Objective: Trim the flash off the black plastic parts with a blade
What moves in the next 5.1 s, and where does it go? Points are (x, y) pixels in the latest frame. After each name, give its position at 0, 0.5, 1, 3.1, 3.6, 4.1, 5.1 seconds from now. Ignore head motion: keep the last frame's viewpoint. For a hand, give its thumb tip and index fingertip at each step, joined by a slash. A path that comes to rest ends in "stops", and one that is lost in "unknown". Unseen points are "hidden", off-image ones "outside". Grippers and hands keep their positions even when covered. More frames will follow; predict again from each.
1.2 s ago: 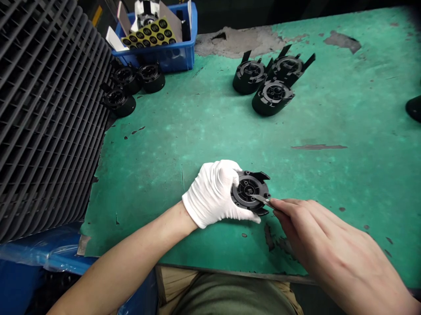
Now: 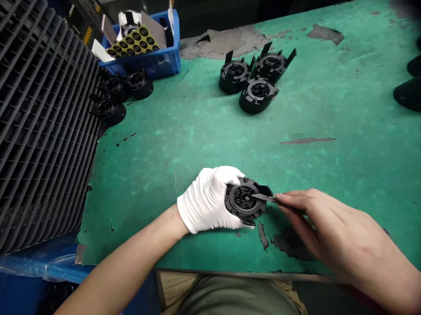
metal trimming blade: (270, 199) (268, 199) (266, 202) (267, 202) (268, 204) (266, 210) (301, 199)
left hand: (261, 227)/(245, 192) (263, 229)/(250, 194) (261, 234)/(247, 193) (261, 240)/(236, 189) (263, 239)/(235, 189) (264, 240)/(239, 190) (260, 213)/(232, 177)
right hand: (286, 205)/(276, 203) (293, 218)/(279, 210) (286, 223)/(280, 216) (282, 221)/(280, 219) (294, 230)/(283, 230) (290, 242)/(279, 240) (302, 208)/(292, 194)

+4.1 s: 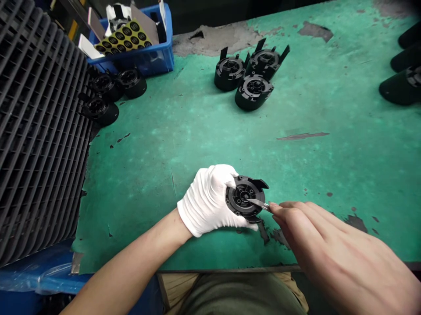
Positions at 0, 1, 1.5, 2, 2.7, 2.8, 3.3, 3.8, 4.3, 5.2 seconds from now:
round black plastic part: (245, 198) (243, 190) (238, 186) (234, 191) stops
metal trimming blade: (265, 206) (298, 194) (303, 190) (275, 177) (256, 178) stops
left hand: (265, 235)/(238, 187) (260, 209)/(231, 175) (255, 223)/(233, 164) (238, 181)/(224, 159) (251, 225)/(238, 163) (251, 224)/(239, 165) (252, 226)/(240, 165) stops
right hand: (289, 236)/(278, 234) (300, 202)/(290, 189) (291, 195)/(282, 181) (281, 183)/(268, 174) (279, 173)/(254, 173) (287, 171)/(257, 173) (286, 172)/(256, 173) (293, 184)/(254, 175) (287, 175)/(253, 174) (291, 174)/(251, 175)

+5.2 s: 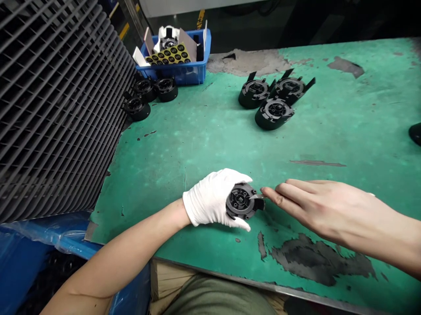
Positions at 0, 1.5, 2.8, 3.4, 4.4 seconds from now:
round black plastic part: (241, 200) (240, 198) (245, 196) (245, 198) (249, 205)
metal trimming blade: (261, 196) (257, 207) (258, 201) (276, 220) (275, 209)
left hand: (252, 240)/(251, 181) (256, 234)/(243, 184) (251, 219)/(246, 187) (254, 224)/(245, 186) (257, 240)/(260, 181)
right hand: (299, 198)/(259, 190) (287, 223)/(260, 204) (282, 221)/(263, 205) (277, 224)/(271, 207) (287, 214)/(268, 200)

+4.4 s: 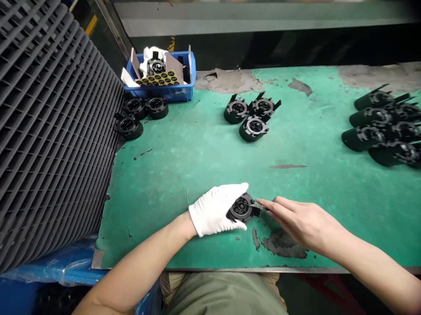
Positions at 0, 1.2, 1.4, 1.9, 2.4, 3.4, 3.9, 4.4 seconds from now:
round black plastic part: (242, 207) (233, 199) stops
metal trimming blade: (262, 207) (278, 196) (260, 205) (249, 196) (249, 196) (260, 206) (248, 205) (253, 204)
left hand: (251, 236)/(248, 186) (255, 227)/(235, 190) (252, 227)/(229, 184) (247, 225)/(232, 182) (248, 224)/(234, 183) (246, 224)/(228, 187) (247, 221)/(235, 178) (247, 221)/(236, 179)
right hand: (270, 210)/(256, 201) (283, 203)/(268, 191) (268, 215)/(257, 201) (264, 203)/(247, 191) (274, 205)/(248, 192) (265, 210)/(255, 199) (260, 210)/(249, 205) (262, 208)/(252, 199)

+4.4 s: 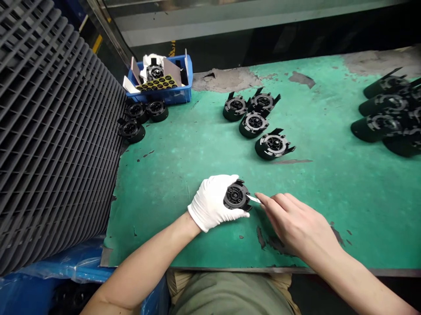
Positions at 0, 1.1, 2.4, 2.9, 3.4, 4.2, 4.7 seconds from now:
round black plastic part: (236, 197) (234, 194) (229, 193) (229, 193) (230, 195) (234, 207) (233, 204)
metal trimming blade: (257, 200) (279, 203) hidden (282, 202) (256, 196) (262, 219) (258, 208)
round black plastic part: (132, 131) (132, 131) (196, 136) (226, 127) stops
round black plastic part: (137, 113) (137, 113) (195, 116) (217, 109) stops
round black plastic part: (157, 111) (157, 111) (212, 103) (224, 91) stops
left hand: (251, 219)/(238, 176) (245, 213)/(229, 170) (201, 104)/(193, 99) (232, 157)/(221, 135) (241, 222)/(232, 176) (243, 236)/(241, 185) (241, 229)/(238, 183)
right hand: (266, 204)/(255, 196) (269, 206)/(265, 191) unknown

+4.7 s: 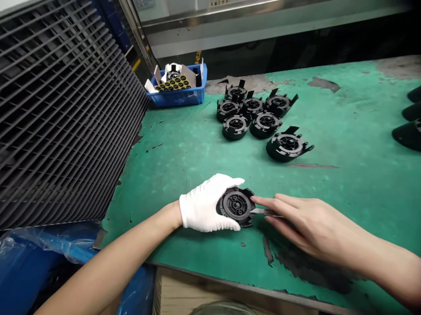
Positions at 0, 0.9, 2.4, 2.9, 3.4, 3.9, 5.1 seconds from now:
round black plastic part: (236, 206) (233, 201) (234, 207) (233, 207) (235, 214) (236, 215) (239, 215)
metal trimming blade: (265, 212) (262, 209) (268, 252) (261, 235) (264, 223) (258, 218) (260, 221)
left hand: (243, 237)/(244, 184) (244, 233)/(238, 176) (244, 242)/(235, 184) (239, 240)/(239, 186) (244, 254)/(236, 200) (247, 248)/(243, 204) (246, 255)/(229, 210)
right hand: (272, 216)/(248, 202) (270, 218)/(256, 204) (259, 250)/(255, 250) (261, 241)/(245, 220) (270, 235)/(263, 222) (278, 233)/(258, 218) (273, 234)/(262, 222)

